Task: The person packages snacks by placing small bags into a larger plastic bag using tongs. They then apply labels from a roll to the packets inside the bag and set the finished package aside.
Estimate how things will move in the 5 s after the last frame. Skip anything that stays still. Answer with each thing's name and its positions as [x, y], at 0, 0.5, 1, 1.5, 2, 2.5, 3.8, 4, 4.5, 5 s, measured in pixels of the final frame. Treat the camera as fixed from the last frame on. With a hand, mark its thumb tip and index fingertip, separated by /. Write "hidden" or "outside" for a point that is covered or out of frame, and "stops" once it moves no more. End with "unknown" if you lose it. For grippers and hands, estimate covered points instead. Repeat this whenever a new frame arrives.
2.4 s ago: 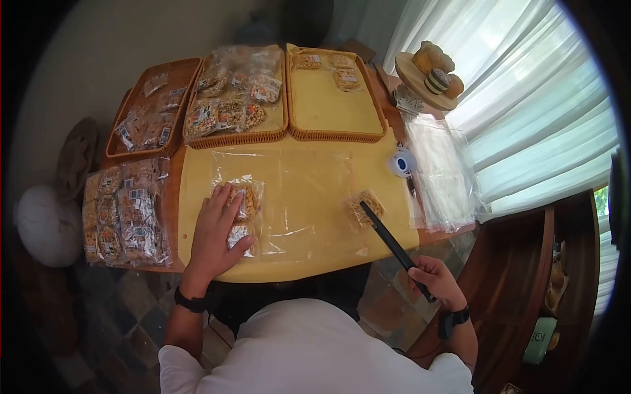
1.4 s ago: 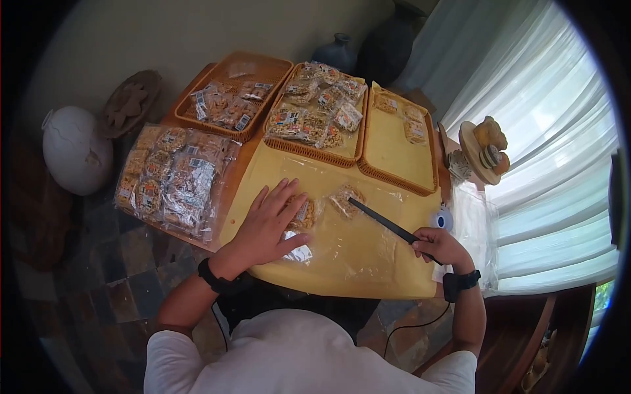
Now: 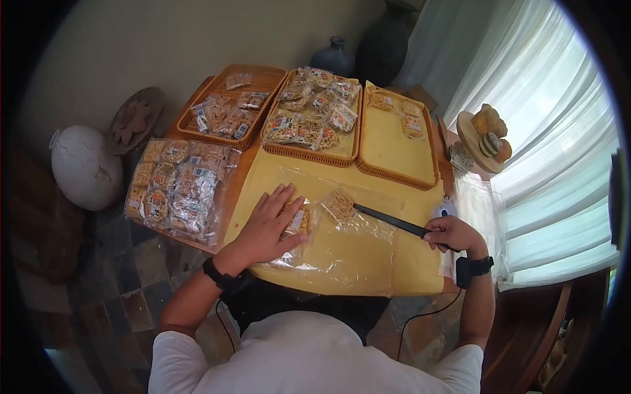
black tongs: [402, 225] [398, 240] [393, 231] [387, 218] [385, 228] [378, 236] [388, 221] [376, 217] [366, 214] [363, 211]
yellow snack packet: [339, 205] [338, 207] [336, 200] [333, 198] [334, 199] [330, 191] [314, 188] [317, 188] [271, 176] [271, 176]
right hand: [424, 238]/[427, 243] [423, 258]/[422, 260] [421, 250]/[420, 249] [415, 238]/[420, 227] [406, 252]/[413, 241] [391, 247]/[389, 240] [397, 233]/[385, 228] [393, 230]/[381, 221] [382, 239]/[384, 226] [379, 234]/[382, 215]

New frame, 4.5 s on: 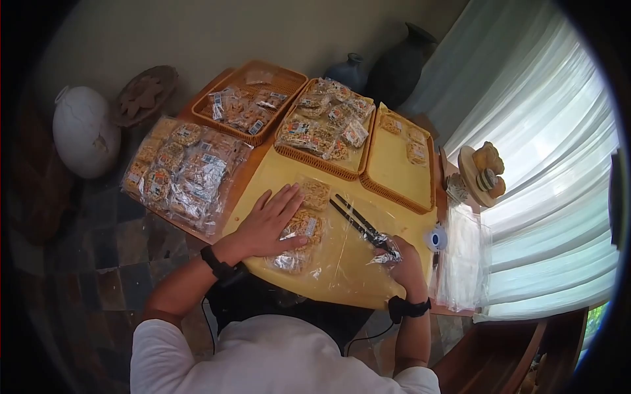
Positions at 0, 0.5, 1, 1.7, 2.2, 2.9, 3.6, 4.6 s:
black tongs: [365, 228] [363, 224] [367, 234] [370, 168] [339, 153] [414, 227] [393, 254] [392, 277]
large clear plastic bag: [333, 236] [338, 234] [336, 233] [314, 223] [310, 220] [312, 218] [311, 225] [316, 223]
multicolored round snack packet: [295, 132] [295, 132] [295, 132] [295, 132] [294, 130] [380, 185] [341, 248] [329, 251]
left hand: [305, 243]/[298, 194] [316, 231]/[315, 184] [308, 242]/[307, 197] [278, 248]/[280, 201] [275, 248]/[275, 199] [269, 256]/[274, 211] [271, 245]/[268, 202] [284, 268]/[287, 218]
right hand: [377, 254]/[380, 241] [375, 248]/[381, 230] [383, 257]/[391, 247] [380, 178]/[381, 189] [347, 158]/[354, 167] [423, 242]/[423, 248] [411, 274]/[412, 264] [409, 291]/[408, 290]

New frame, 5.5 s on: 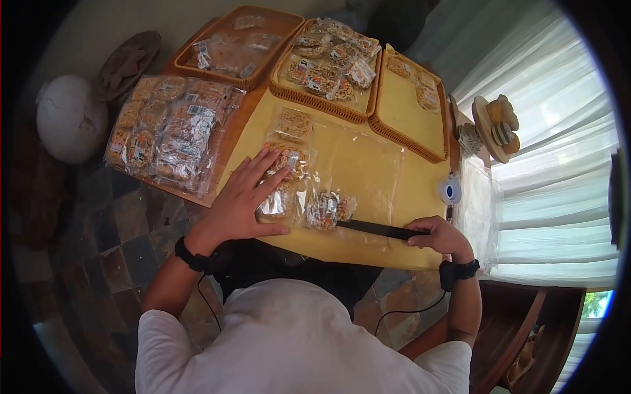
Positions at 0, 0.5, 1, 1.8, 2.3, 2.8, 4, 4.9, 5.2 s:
black tongs: [385, 230] [388, 208] [387, 215] [415, 114] [411, 101] [398, 92] [340, 91] [434, 247] [429, 244]
large clear plastic bag: [331, 177] [332, 177] [330, 178] [324, 177] [318, 182] [320, 175] [318, 179] [335, 176] [334, 177]
multicolored round snack packet: hidden hidden hidden hidden hidden hidden [294, 64] [419, 196] [411, 196]
multicolored round snack packet: [361, 74] [361, 74] [361, 74] [361, 74] [356, 92] stops
left hand: [285, 231]/[289, 167] [286, 229]/[290, 170] [286, 229]/[290, 171] [285, 219]/[284, 166] stops
right hand: [408, 244]/[406, 239] [410, 230]/[411, 221] [413, 234]/[415, 221] [422, 127]/[427, 142] [425, 105]/[429, 120] [429, 109]/[435, 107] [345, 95]/[350, 104] [439, 263]/[436, 265] [434, 261]/[432, 263]

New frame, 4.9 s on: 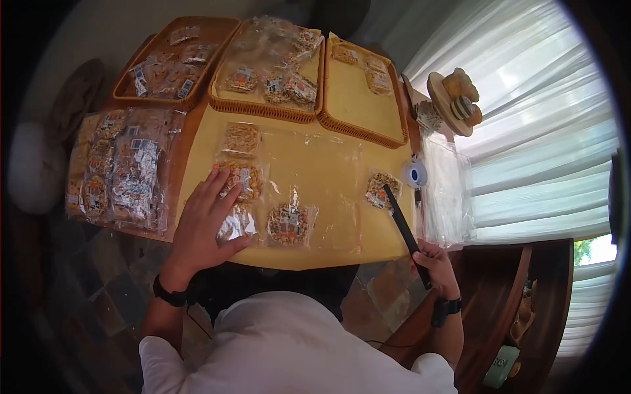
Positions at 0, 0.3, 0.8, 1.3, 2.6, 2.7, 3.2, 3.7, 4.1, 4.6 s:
black tongs: [407, 234] [401, 232] [362, 216] [381, 219] [348, 193] [347, 193] [356, 188] [357, 168] [413, 155] [341, 80]
multicolored round snack packet: [383, 190] [374, 191] [316, 181] [315, 179] [291, 188] [301, 190] stops
left hand: [250, 239]/[240, 184] [249, 240]/[238, 183] [249, 240]/[237, 186] [249, 240]/[237, 187] [264, 242]/[255, 182] [296, 243]/[290, 182] [308, 245]/[310, 182] [311, 238]/[308, 177] stops
right hand: [415, 250]/[413, 253] [410, 248]/[408, 251] [378, 233]/[377, 237] [402, 236]/[401, 236] [372, 218]/[374, 216] [372, 219]/[374, 216] [375, 213]/[379, 204] [377, 193]/[381, 185] [435, 181]/[437, 183] [346, 82]/[349, 95]

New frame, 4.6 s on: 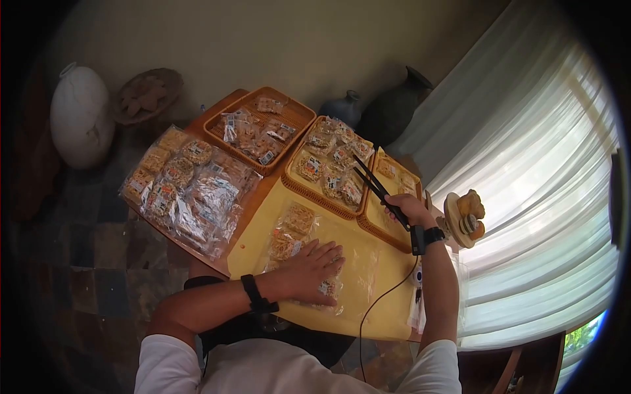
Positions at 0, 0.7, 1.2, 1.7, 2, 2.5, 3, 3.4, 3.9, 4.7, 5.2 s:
black tongs: [382, 192] [395, 217] [401, 318] [400, 324] [386, 317] [387, 292] [389, 300] [386, 303] [388, 302] [386, 298] [393, 284]
large clear plastic bag: [319, 264] [326, 264] [351, 276] [349, 281] [347, 276] [333, 266] [331, 268] [330, 272] stops
multicolored round snack packet: [359, 151] [371, 178] [402, 281] [400, 289] [377, 283] [360, 261] [365, 271] [361, 274] [363, 275] [353, 268] [343, 253]
left hand: [333, 303]/[340, 259] [333, 304]/[343, 259] [351, 299]/[371, 279] [365, 295]/[367, 291] [366, 296]/[371, 293] [342, 274]/[347, 259] [323, 285]/[336, 250] [332, 268]/[340, 250] [320, 280]/[337, 261] [320, 267]/[329, 239] [317, 273]/[330, 238]
right hand: [385, 195]/[384, 204] [400, 224]/[396, 231] [404, 332]/[398, 337] [404, 340]/[399, 343] [395, 332]/[391, 337] [397, 303]/[396, 310] [400, 312]/[398, 318] [397, 317]/[395, 322] [399, 315]/[395, 321] [398, 306]/[396, 315] [405, 294]/[405, 301]

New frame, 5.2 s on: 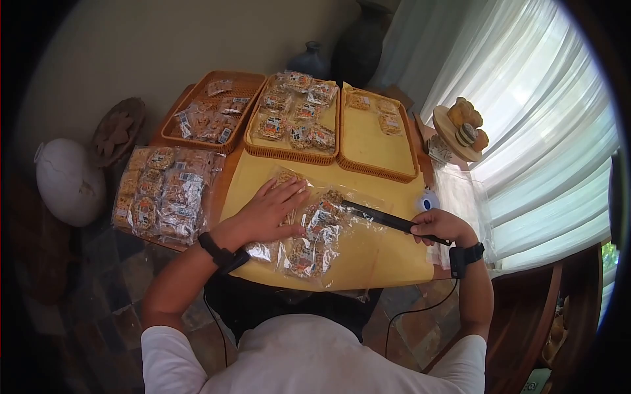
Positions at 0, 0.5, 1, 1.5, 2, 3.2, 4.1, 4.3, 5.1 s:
black tongs: [393, 222] [387, 217] [387, 256] [377, 235] [375, 225] [416, 240] [253, 112] [241, 130] [248, 111]
large clear plastic bag: [315, 230] [317, 230] [318, 225] [323, 226] [321, 225] [307, 225] [280, 229] stops
multicolored round snack packet: [331, 203] [326, 197] [324, 191] stops
left hand: [302, 232]/[306, 191] [304, 231]/[313, 192] [319, 234]/[334, 205] [318, 234]/[330, 200] [318, 234]/[328, 199] [321, 244]/[319, 196] [244, 239]/[236, 206] stops
right hand: [411, 230]/[414, 238] [402, 231]/[403, 234] [403, 268]/[407, 277] [395, 254]/[396, 248] [396, 239]/[397, 228] [436, 258]/[438, 254] [255, 110]/[269, 126] [243, 122]/[250, 140] [244, 109]/[257, 124]

